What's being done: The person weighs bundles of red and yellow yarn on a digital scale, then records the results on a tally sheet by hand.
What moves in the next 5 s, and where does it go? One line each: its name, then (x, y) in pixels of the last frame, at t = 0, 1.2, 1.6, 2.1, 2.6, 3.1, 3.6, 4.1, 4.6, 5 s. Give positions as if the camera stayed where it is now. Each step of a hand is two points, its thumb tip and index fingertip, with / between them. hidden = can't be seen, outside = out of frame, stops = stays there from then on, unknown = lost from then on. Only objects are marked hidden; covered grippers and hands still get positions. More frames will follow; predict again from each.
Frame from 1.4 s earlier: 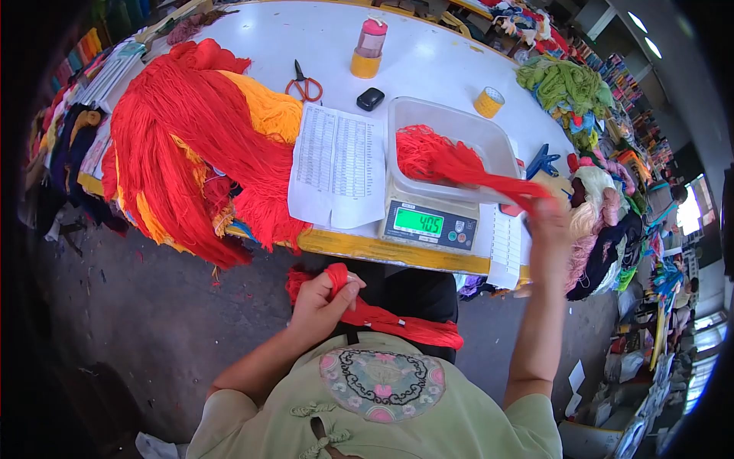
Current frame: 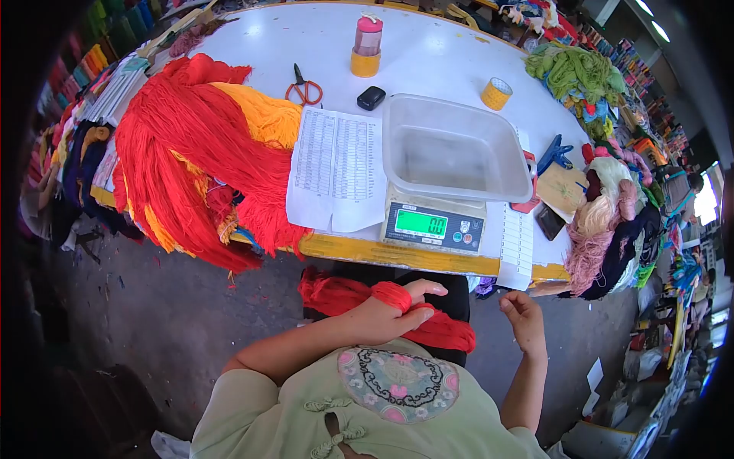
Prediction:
red yarn bundle: (390, 296) (386, 302) (389, 299) (381, 295) (382, 291) (364, 259) (358, 253) stops
left hand: (430, 315)/(443, 293) (423, 321)/(438, 302) (425, 319)/(437, 302) (417, 310)/(427, 291) (414, 306)/(423, 294) (394, 264)/(400, 255) (391, 263)/(399, 253) stops
right hand: (503, 302)/(504, 302) (538, 456)/(556, 450) (547, 271)/(546, 272) (541, 238)/(540, 237) stops

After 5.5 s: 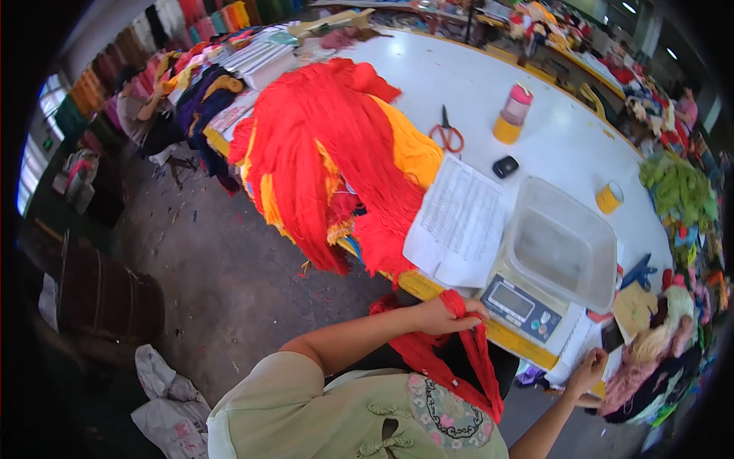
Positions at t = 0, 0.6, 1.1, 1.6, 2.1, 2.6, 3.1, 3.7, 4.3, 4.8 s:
red yarn bundle: (455, 304) (474, 321) (474, 323) (473, 343) (463, 343) (316, 248) (438, 349) (445, 344) stops
small white tag: hidden (458, 383) (458, 383) (458, 383) (458, 383) (459, 384) (468, 384) (468, 373) (472, 368) (473, 367)
left hand: (477, 321)/(483, 315) (476, 318)/(484, 314) (475, 318)/(485, 314) (477, 339)/(491, 328) (471, 366)/(474, 365) (151, 192)/(165, 166) (463, 380)/(476, 370) (468, 367)/(471, 363) stops
right hand: (595, 351)/(594, 351) (594, 349)/(593, 349) (566, 382)/(561, 382) (496, 366)/(504, 357) (478, 370)/(489, 356) (466, 384)/(470, 383) (472, 383)/(468, 386) (472, 378)/(477, 376) (479, 372)/(482, 372) (484, 370)/(488, 370)

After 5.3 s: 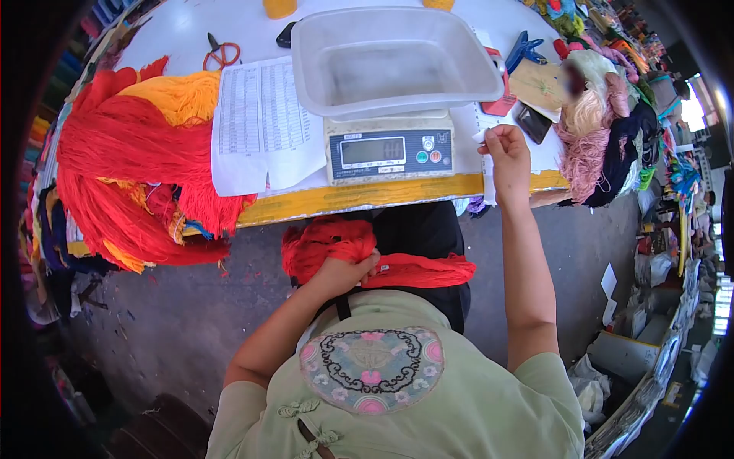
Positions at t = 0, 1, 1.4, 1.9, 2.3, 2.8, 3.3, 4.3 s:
red yarn bundle: (342, 241) (345, 244) (345, 224) (346, 246) (343, 243) (343, 237) (342, 232) (347, 235)
small white tag: (384, 267) (384, 267) (384, 267) (389, 258) (385, 258) (379, 254) (386, 249) (471, 116)
left hand: (378, 257)/(378, 260) (383, 265)/(383, 252) (367, 227)/(376, 226) (375, 267)/(372, 262) (379, 260)/(373, 262) (375, 253)/(373, 264) (376, 253)/(371, 261) (373, 250)/(362, 268)
right hand: (487, 133)/(489, 132) (486, 142)/(495, 113) (397, 268)/(395, 264) (394, 262)/(395, 258) (390, 259)/(394, 256) (389, 252)/(389, 252) (396, 246)/(397, 246) (473, 122)/(477, 120)

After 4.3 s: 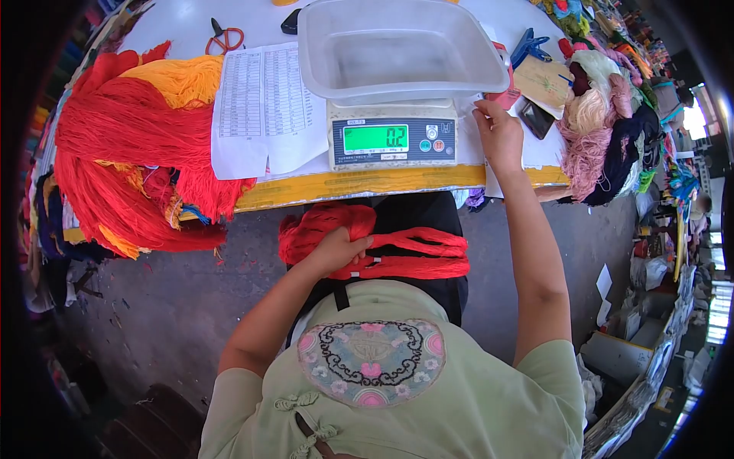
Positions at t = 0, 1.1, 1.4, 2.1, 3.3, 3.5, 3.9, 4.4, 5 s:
red yarn bundle: (346, 223) (345, 220) (361, 210) (357, 215) (352, 218) (351, 218) (359, 218) stops
small white tag: (376, 259) (376, 259) (377, 259) (378, 262) (374, 243) (372, 243) (382, 232) (373, 245) (483, 139)
left hand: (372, 239)/(361, 256) (369, 236)/(362, 247) (373, 225)/(376, 213) (367, 235)/(374, 219) (371, 241)/(376, 232) (367, 241)/(372, 237) (375, 237)/(378, 220) (371, 235)/(370, 227) (369, 238)/(369, 233)
right hand: (477, 113)/(481, 111) (445, 191)/(449, 189) (385, 258)/(385, 250) (382, 261)/(379, 251) (380, 246)/(382, 243) (380, 246)/(379, 244) (391, 234)/(390, 232) (384, 250)/(383, 248) (484, 141)/(489, 137)

